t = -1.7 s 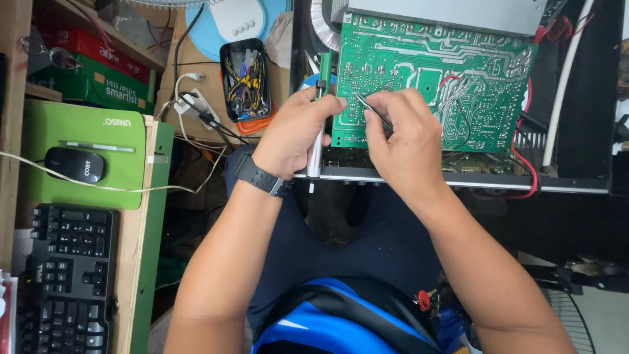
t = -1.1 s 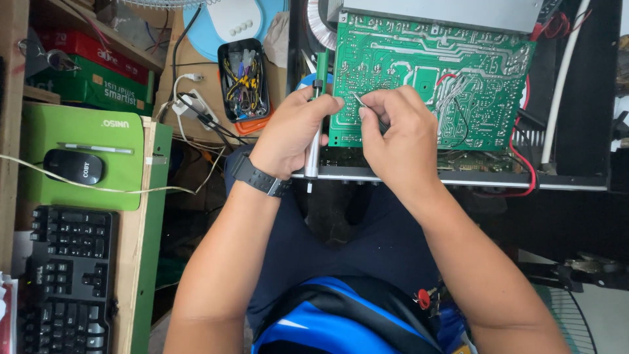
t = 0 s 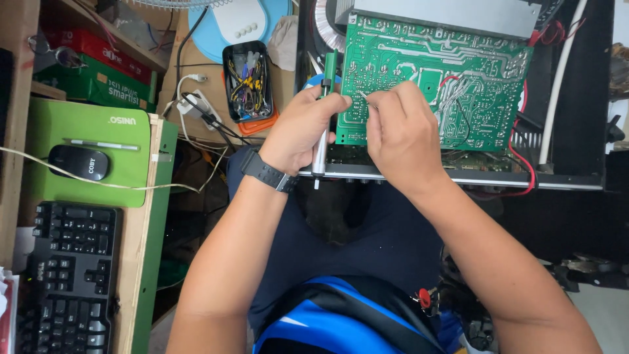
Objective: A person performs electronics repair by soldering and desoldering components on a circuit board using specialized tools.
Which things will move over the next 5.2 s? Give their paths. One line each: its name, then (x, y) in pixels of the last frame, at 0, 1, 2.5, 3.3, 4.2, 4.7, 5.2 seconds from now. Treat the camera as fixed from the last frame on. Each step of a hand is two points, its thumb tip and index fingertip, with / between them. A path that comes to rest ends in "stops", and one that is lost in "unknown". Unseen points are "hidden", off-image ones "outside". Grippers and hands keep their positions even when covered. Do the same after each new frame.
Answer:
right hand: (377, 104)/(371, 101) (377, 104)/(372, 99) (380, 95)/(372, 93) (383, 92)/(373, 91) (370, 109)/(368, 101) stops

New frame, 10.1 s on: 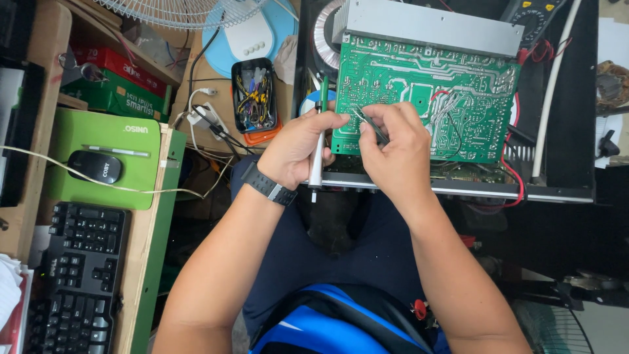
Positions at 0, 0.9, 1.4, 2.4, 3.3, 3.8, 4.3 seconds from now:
green circuit board with heatsink: (425, 98) (424, 98) (416, 101) (411, 102) (425, 95) stops
small black-handled metal pick tool: (371, 126) (416, 122) hidden hidden hidden hidden hidden
green-handled soldering iron: hidden hidden outside outside (478, 110) (462, 111) (455, 110)
left hand: (342, 121)/(341, 110) (346, 119)/(339, 113) (343, 120)/(329, 115) (342, 117)/(326, 120) (349, 116)/(333, 114) stops
right hand: (368, 123)/(365, 112) (405, 116)/(403, 103) (538, 121)/(535, 106) outside (493, 107)/(501, 105) (474, 104)/(480, 109) (466, 101)/(473, 104)

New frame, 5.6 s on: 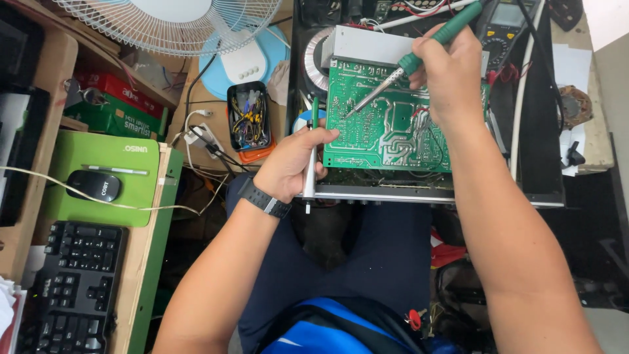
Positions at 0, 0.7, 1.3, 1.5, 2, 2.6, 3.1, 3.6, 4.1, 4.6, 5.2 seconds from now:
green-handled soldering iron: (415, 60) (413, 60) (413, 61) (413, 61) (413, 60) (414, 61) (421, 59) (425, 59) (423, 60) (430, 70) (439, 129)
right hand: (419, 43)/(424, 46) (418, 43)/(423, 45) (416, 43)/(422, 45) (417, 43)/(423, 44) (417, 43)/(422, 43) (416, 44)/(422, 43) (426, 43)/(434, 41) (430, 43)/(436, 41) (429, 43)/(435, 42) (437, 53)/(445, 53) (452, 123)/(457, 126)

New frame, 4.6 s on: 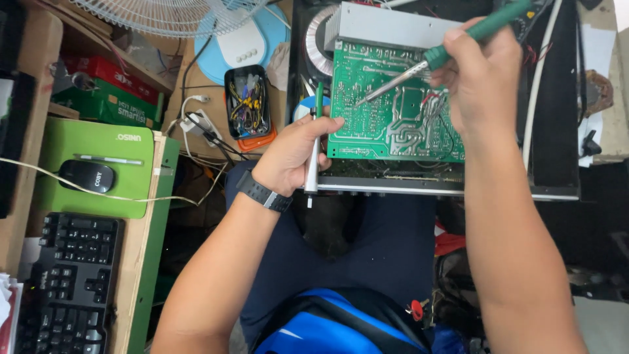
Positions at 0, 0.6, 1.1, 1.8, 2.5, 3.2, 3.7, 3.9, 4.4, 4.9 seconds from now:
green-handled soldering iron: (442, 53) (451, 117) (444, 118) stops
right hand: (451, 34)/(461, 34) (465, 112)/(470, 116) (457, 112)/(460, 117) (455, 112)/(458, 115) (453, 112)/(455, 116) (452, 115)/(462, 113) (460, 115)/(467, 116) (456, 116)/(462, 118) (456, 114)/(464, 111) (456, 114)/(464, 110)

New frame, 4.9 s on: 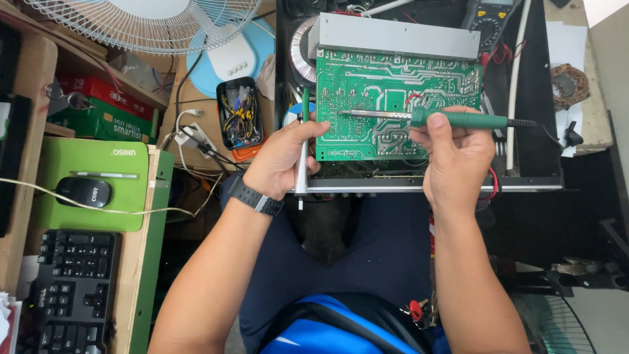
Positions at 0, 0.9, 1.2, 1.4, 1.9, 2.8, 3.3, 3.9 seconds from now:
green circuit board with heatsink: (398, 102) (396, 108) (379, 110) (376, 107) (374, 109) (375, 110) (376, 109) (383, 104)
silver and green desoldering pump: (303, 148) (301, 154) (293, 158) (292, 152) (291, 152) (291, 156) (292, 153) (297, 158)
green-handled soldering iron: (426, 118) (554, 104) outside outside outside (609, 93) stops
left hand: (323, 130)/(322, 120) (329, 129)/(316, 131) (316, 130)/(299, 140) (317, 129)/(294, 137) (315, 130)/(292, 138) (317, 130)/(299, 132) (317, 128)/(295, 136) (328, 125)/(318, 134)
right hand: (437, 112)/(445, 108) (575, 102)/(590, 108) outside outside outside (527, 109)/(523, 97) (500, 109)/(492, 115) (424, 114)/(418, 96)

